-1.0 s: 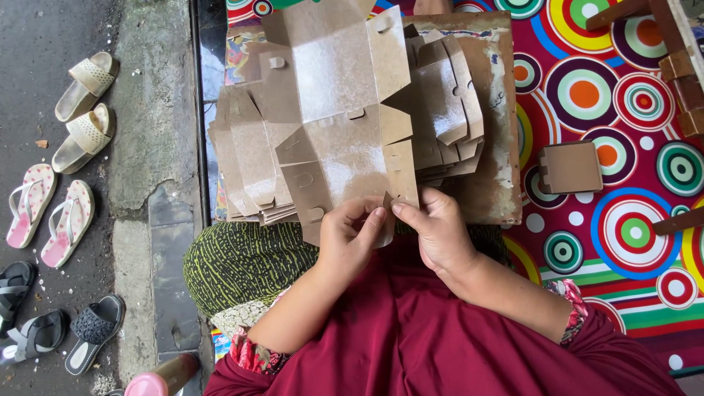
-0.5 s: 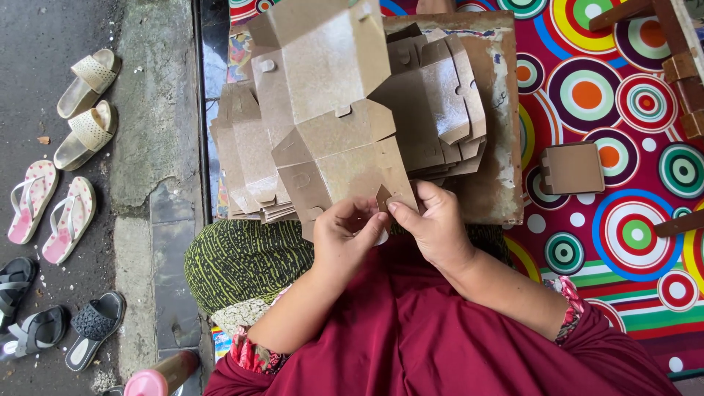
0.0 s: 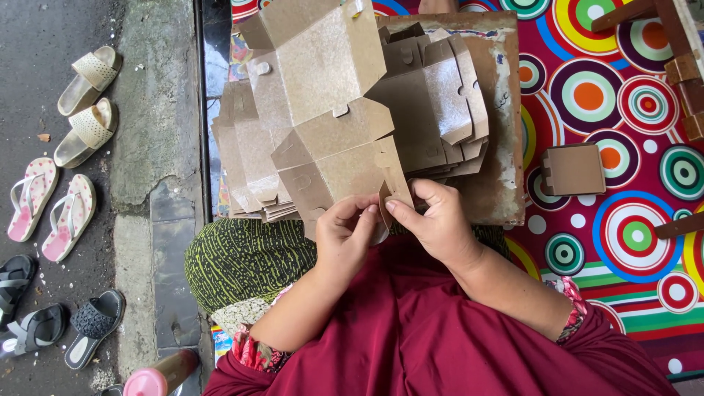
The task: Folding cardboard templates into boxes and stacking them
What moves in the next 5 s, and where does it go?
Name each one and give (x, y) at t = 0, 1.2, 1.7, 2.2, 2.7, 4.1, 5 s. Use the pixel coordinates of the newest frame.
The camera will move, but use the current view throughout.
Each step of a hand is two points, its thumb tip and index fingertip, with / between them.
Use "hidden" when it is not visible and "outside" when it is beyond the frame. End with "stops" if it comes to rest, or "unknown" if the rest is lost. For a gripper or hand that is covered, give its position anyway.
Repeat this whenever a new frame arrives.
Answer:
brown cardboard box template: (330, 117) (330, 120) (328, 122) (331, 138) (331, 132) (335, 126) (335, 123)
left hand: (376, 206)/(379, 201) (381, 207)/(383, 200) (376, 205)/(381, 188) (350, 226)/(349, 240) (355, 223)/(355, 233) (357, 219)/(351, 230) (361, 220)/(361, 227)
right hand: (384, 202)/(394, 208) (395, 191)/(401, 205) (393, 202)/(402, 201) (425, 170)/(430, 166) (375, 219)/(377, 219) (369, 234)/(360, 216) (372, 223)/(365, 213)

